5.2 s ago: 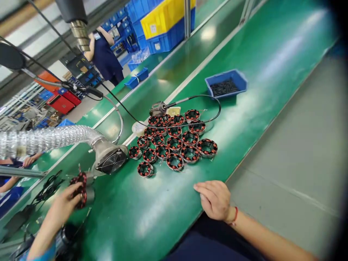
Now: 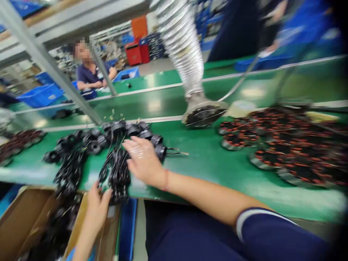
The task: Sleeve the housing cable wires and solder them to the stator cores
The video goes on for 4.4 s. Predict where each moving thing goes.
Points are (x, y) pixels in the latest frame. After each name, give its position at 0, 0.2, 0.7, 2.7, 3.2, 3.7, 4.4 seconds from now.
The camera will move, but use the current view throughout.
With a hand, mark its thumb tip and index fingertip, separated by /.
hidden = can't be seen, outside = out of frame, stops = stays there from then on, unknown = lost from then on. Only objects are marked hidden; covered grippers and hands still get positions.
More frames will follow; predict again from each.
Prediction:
bundle of black cables with housings: (122, 159) (118, 162) (217, 108) (217, 108) (217, 108) (217, 108) (129, 156)
clear plastic wrap: (135, 150) (156, 174) (167, 212) hidden hidden (186, 160) hidden
left hand: (113, 186)/(108, 178) (122, 192)/(107, 183) (147, 213)/(149, 191) unknown
right hand: (126, 162)/(118, 149) (152, 181)/(146, 171) (151, 192)/(146, 198) unknown

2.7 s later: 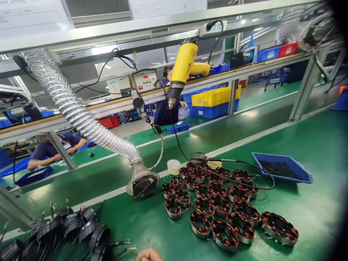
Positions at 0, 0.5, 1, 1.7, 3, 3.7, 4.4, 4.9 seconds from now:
bundle of black cables with housings: (68, 238) (68, 238) (68, 238) outside outside outside outside outside

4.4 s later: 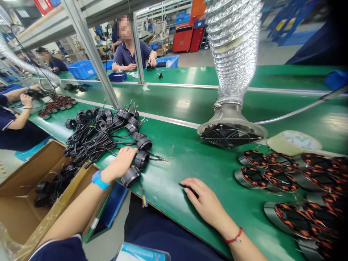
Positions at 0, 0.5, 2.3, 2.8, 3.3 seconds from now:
black round housing with cable: hidden (77, 113) (190, 189) (187, 190) (187, 190)
black round housing with cable: hidden (138, 136) (139, 143) stops
left hand: (135, 163)/(139, 153) (79, 99)/(89, 106) (170, 170)/(182, 160) (150, 103)/(151, 93) (147, 90)/(142, 90)

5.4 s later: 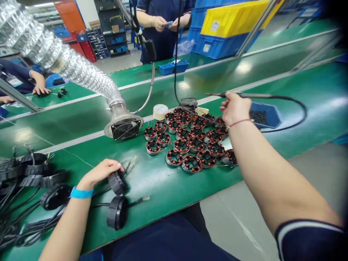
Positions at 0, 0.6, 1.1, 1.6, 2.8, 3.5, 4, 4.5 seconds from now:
black round housing with cable: (117, 182) (118, 197) (118, 197) (118, 197) (118, 197) (111, 222) (115, 196) (116, 197)
soldering iron: hidden (144, 155) (138, 167) (141, 167) (139, 170) (149, 164) (142, 172) (140, 173)
thin solder wire: (73, 154) (63, 148) (63, 154) stops
copper-wound stator core: (153, 147) (148, 151) (137, 168) (136, 167) (134, 170) (138, 161) stops
left hand: (124, 166)/(123, 173) (124, 164)/(125, 172) (125, 167)/(124, 171) (128, 172)/(129, 177) (127, 163)/(127, 168) (132, 225)/(138, 223) (126, 184)/(127, 184) (128, 182)/(130, 184)

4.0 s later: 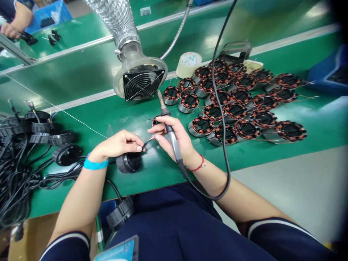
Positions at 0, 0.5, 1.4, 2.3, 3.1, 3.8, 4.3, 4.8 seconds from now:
soldering iron: (171, 134) (169, 135) (172, 134) (192, 129) (194, 132) (193, 132) (192, 131) (188, 129)
left hand: (142, 150)/(143, 150) (145, 147)/(147, 150) (153, 139)/(152, 147) (146, 130)/(144, 133) (145, 128)/(144, 132) stops
right hand: (156, 137)/(157, 120) (151, 139)/(153, 124) (153, 138)/(157, 124) (177, 128)/(173, 119) (175, 129)/(170, 126) (176, 128)/(170, 125) (178, 128)/(171, 124) (171, 127)/(166, 114)

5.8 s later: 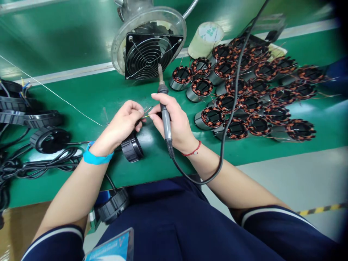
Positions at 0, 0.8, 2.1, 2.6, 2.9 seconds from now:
soldering iron: (165, 116) (175, 115) (201, 145) stops
thin solder wire: (53, 92) (55, 74) (83, 95) stops
copper-wound stator core: (160, 115) (159, 119) (167, 117) stops
left hand: (142, 114)/(143, 113) (146, 117)/(146, 119) stops
right hand: (151, 116)/(149, 98) (156, 113)/(159, 89) (177, 139)/(181, 130) stops

